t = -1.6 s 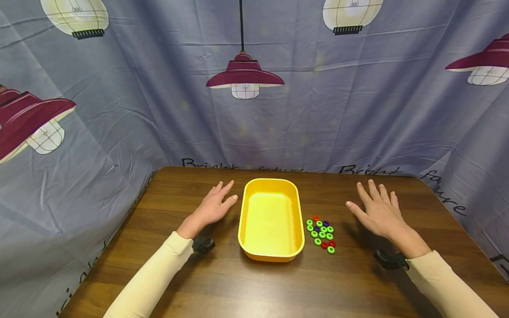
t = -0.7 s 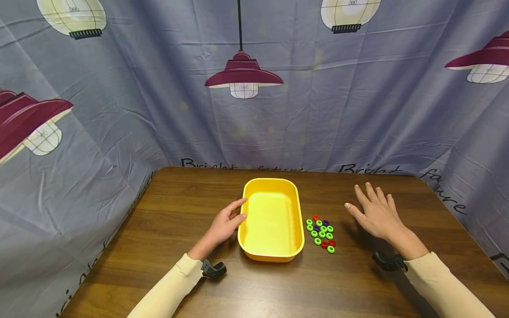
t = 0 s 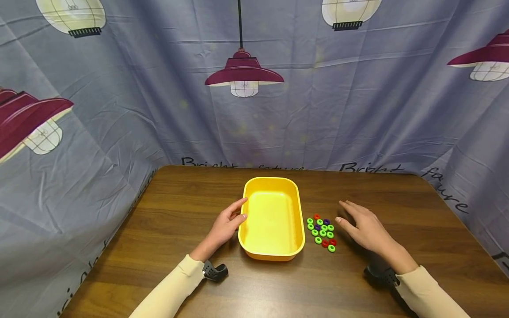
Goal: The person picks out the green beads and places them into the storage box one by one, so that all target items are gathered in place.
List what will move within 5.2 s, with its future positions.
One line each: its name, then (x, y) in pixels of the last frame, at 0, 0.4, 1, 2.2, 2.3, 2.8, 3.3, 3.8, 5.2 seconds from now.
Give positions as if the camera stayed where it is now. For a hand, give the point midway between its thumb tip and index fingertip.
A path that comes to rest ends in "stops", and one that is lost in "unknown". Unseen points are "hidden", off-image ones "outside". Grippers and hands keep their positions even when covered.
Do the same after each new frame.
green ring bead: (331, 228) (331, 228) (330, 228) (331, 224) (331, 223) (327, 211) (298, 209) (271, 215) (258, 235)
right hand: (344, 211) (339, 221) (337, 228) (337, 226) (338, 225) (333, 214) (303, 211) (276, 217) (264, 238)

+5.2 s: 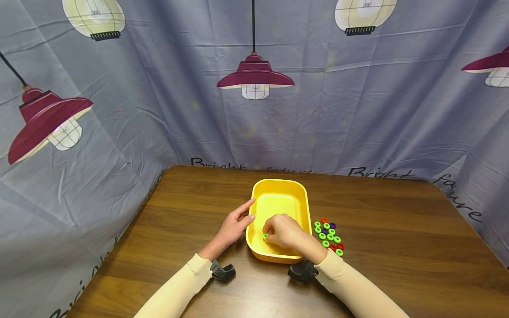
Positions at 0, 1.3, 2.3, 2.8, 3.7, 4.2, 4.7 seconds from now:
right hand: (271, 239) (288, 221) (349, 235) (345, 239) (342, 242) (343, 241) (345, 238)

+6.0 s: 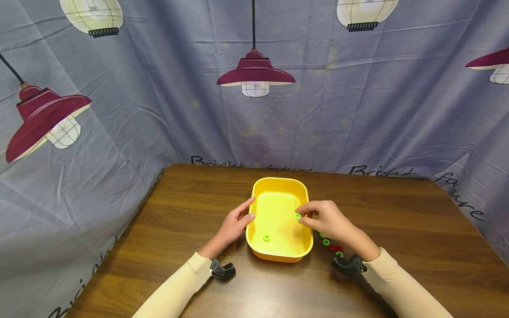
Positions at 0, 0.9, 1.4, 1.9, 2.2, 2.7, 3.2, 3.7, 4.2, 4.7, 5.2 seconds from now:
green ring bead: (298, 216) (273, 231) (272, 235) (270, 239) stops
right hand: (304, 219) (280, 233) (279, 239) (278, 241) (278, 242) (283, 224) (315, 214) (338, 224) (340, 230) stops

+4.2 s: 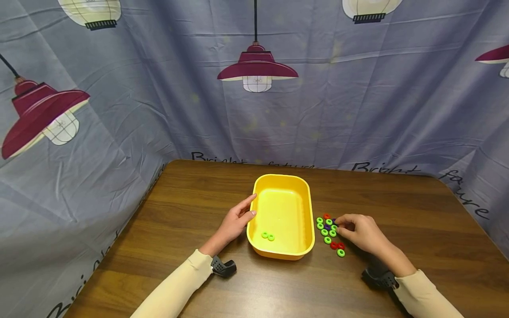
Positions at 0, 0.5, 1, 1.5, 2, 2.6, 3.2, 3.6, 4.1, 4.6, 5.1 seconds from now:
green ring bead: (334, 228) (334, 227) (334, 229) (334, 229) (335, 223) (314, 211) (288, 214) (276, 218) (271, 223) (272, 227) (272, 231)
right hand: (342, 228) (342, 230) (340, 230) (340, 231) (341, 225) (320, 214) (293, 217) (282, 219) (278, 225) (277, 229) (280, 234)

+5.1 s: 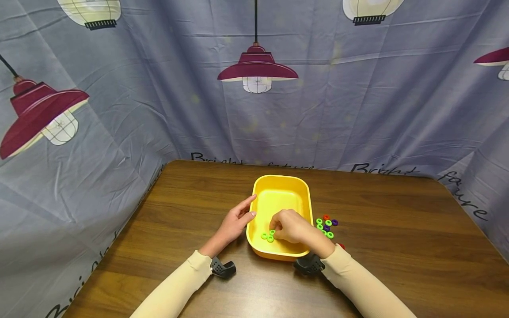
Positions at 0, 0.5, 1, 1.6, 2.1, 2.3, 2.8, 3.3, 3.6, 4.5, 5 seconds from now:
right hand: (280, 235) (279, 237) (279, 237) (285, 221) (321, 211) (332, 213) (337, 224) (337, 224) (335, 226) (337, 228) (337, 220)

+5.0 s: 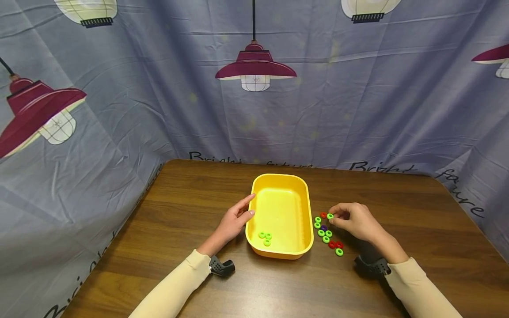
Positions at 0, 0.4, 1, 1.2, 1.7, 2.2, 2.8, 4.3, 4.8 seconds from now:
green ring bead: (330, 216) (319, 206) (290, 206) (283, 209) (275, 214) (270, 222) (271, 227) (269, 231) (268, 232)
right hand: (336, 219) (324, 210) (296, 209) (288, 212) (280, 217) (276, 224) (277, 229) (277, 231) (291, 214)

